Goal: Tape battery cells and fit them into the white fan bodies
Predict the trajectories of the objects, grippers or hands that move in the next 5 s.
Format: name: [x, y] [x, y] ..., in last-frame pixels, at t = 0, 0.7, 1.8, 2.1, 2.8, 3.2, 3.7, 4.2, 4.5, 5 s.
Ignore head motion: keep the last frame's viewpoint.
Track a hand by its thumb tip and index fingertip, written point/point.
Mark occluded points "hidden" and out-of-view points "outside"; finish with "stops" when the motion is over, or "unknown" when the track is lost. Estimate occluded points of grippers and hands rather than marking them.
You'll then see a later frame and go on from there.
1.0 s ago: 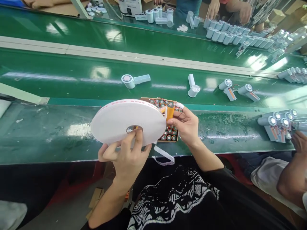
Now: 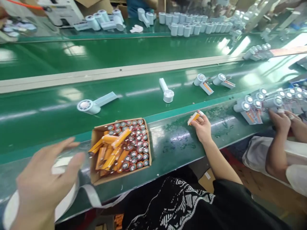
white tape roll: [60, 188] [60, 188] [60, 188] [60, 188] [60, 186] [41, 193] [20, 214] [87, 171] [97, 166] [87, 169]
orange battery cell: [194, 118] [199, 116] [177, 91] [167, 95] [137, 122] stops
orange battery cell: hidden hidden hidden hidden hidden hidden [107, 144] [112, 149] [118, 158] [113, 153]
white fan body: [166, 91] [182, 92] [175, 100] [173, 97] [129, 117] stops
left hand: [78, 156]/[74, 138] [181, 102]/[178, 93] [173, 98]/[173, 98] [177, 97]/[175, 93] [61, 191]/[55, 183] [62, 212]/[6, 228] [68, 213]/[11, 222] [93, 192]/[72, 189] [99, 189]/[85, 182] [89, 192]/[76, 187]
right hand: [190, 121]/[195, 111] [184, 123]/[187, 116] [179, 99]/[178, 96] [175, 100]/[176, 96] [176, 91]/[182, 93] [90, 191]/[89, 163] [119, 158]/[111, 152] [104, 163]/[113, 143] [110, 167]/[115, 155] [114, 166]/[108, 150]

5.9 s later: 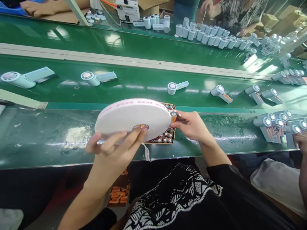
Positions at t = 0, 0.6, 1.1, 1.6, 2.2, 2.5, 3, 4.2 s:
white tape roll: [133, 121] [141, 115] [141, 120] [164, 145] [96, 142] stops
orange battery cell: [174, 118] [193, 105] [207, 108] [228, 94] [221, 104] [221, 105] [214, 89] [190, 90]
white fan body: [177, 87] [177, 87] [177, 87] [177, 87] [177, 87] [199, 85] [197, 95] [188, 83]
left hand: [132, 141]/[147, 134] [141, 139]/[155, 128] [152, 141]/[154, 128] [163, 158]/[165, 146] [174, 106]/[176, 101] [195, 94]/[192, 91] [193, 96]/[192, 97] [133, 107]/[137, 103]
right hand: [169, 126]/[167, 120] [177, 118]/[177, 107] [180, 117]/[181, 107] [209, 101]/[212, 92] [210, 109]/[216, 104] [209, 111]/[213, 107] [205, 96]/[204, 92] [186, 90]/[188, 89]

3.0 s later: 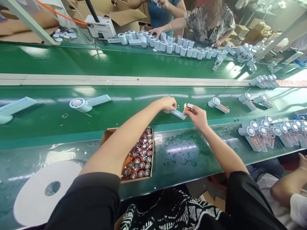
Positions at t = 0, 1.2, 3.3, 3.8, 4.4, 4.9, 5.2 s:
white tape roll: [50, 190] [50, 190] [69, 169] [56, 191] [69, 173] [73, 172] [72, 174]
orange battery cell: [187, 110] [184, 99] hidden [195, 102] stops
orange battery cell: hidden hidden hidden hidden [109, 140] [56, 166] [72, 162]
white fan body: [175, 112] [176, 94] hidden [190, 98] stops
left hand: [174, 110]/[174, 110] [90, 143]/[99, 135] [87, 193]/[84, 170] [86, 192]/[56, 187] [93, 185]/[69, 179] [85, 186]/[72, 180] [82, 189]/[72, 180]
right hand: [185, 111]/[184, 106] [166, 105]/[168, 103] outside [122, 144]/[125, 138] [100, 148]/[101, 132] [49, 179]/[75, 157] [61, 170]/[79, 160]

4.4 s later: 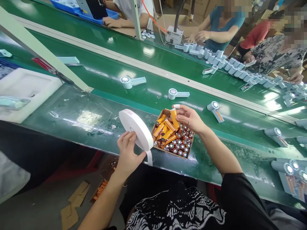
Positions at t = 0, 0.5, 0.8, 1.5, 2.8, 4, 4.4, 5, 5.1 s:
white tape roll: [136, 129] [138, 129] [138, 131] [134, 126] [104, 133] hidden hidden [113, 137] [113, 136]
orange battery cell: [175, 118] [154, 120] [153, 123] [192, 123] [245, 151] hidden hidden [213, 114] [213, 114]
white fan body: [177, 94] [177, 94] [177, 94] [177, 94] [194, 106] hidden hidden [208, 110] [208, 110]
left hand: [143, 146]/[139, 133] [140, 143]/[141, 134] [140, 144]/[143, 134] [153, 147]/[150, 131] [188, 106]/[188, 107] unknown
right hand: [171, 121]/[169, 110] [162, 123]/[169, 118] [157, 123]/[163, 122] [177, 121]/[179, 112] [227, 152]/[233, 149] unknown

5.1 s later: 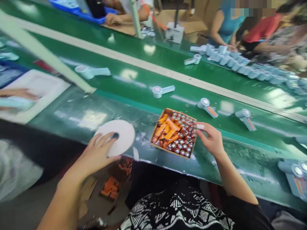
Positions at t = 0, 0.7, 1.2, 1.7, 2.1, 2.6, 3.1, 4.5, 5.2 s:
white tape roll: [115, 137] [127, 136] [137, 136] [145, 138] [147, 140] [154, 140] [162, 140] [120, 136] [120, 136]
orange battery cell: hidden [163, 143] [172, 134] [176, 138] [175, 140] [185, 140] [204, 135] [232, 147] [206, 108]
white fan body: [162, 91] [162, 91] [162, 91] [162, 91] [162, 91] [162, 91] [162, 91] [197, 105] [199, 109]
right hand: [196, 133]/[193, 130] [160, 160]/[160, 156] [175, 134]/[173, 121] [177, 138]/[170, 125] [176, 142]/[174, 141] [178, 142]/[176, 137] [195, 135]/[198, 126] [230, 146]/[233, 143] [202, 109]/[200, 108]

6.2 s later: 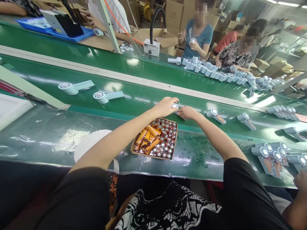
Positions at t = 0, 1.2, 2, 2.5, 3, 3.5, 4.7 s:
white tape roll: [94, 146] [112, 149] [124, 147] [129, 147] [130, 142] [148, 151] [93, 154]
orange battery cell: [181, 114] [201, 118] stops
orange battery cell: hidden [152, 130] [156, 125] [149, 136] [160, 135] [176, 131] [222, 144]
white fan body: [177, 110] [196, 114] stops
white fan body: [107, 96] [107, 96] [107, 96] [107, 96] [107, 96] [107, 96] [147, 104]
left hand: [174, 110]/[176, 104] [130, 159]/[113, 149] [122, 162]/[124, 150] [122, 162]/[128, 150] [117, 163]/[132, 152] [154, 167]/[153, 155] [139, 106]/[138, 107]
right hand: [178, 114]/[178, 114] [149, 137]/[147, 129] [156, 131]/[163, 132] [149, 143]/[150, 137] [156, 141]/[159, 129] [173, 132]/[178, 121] [220, 145]/[227, 140]

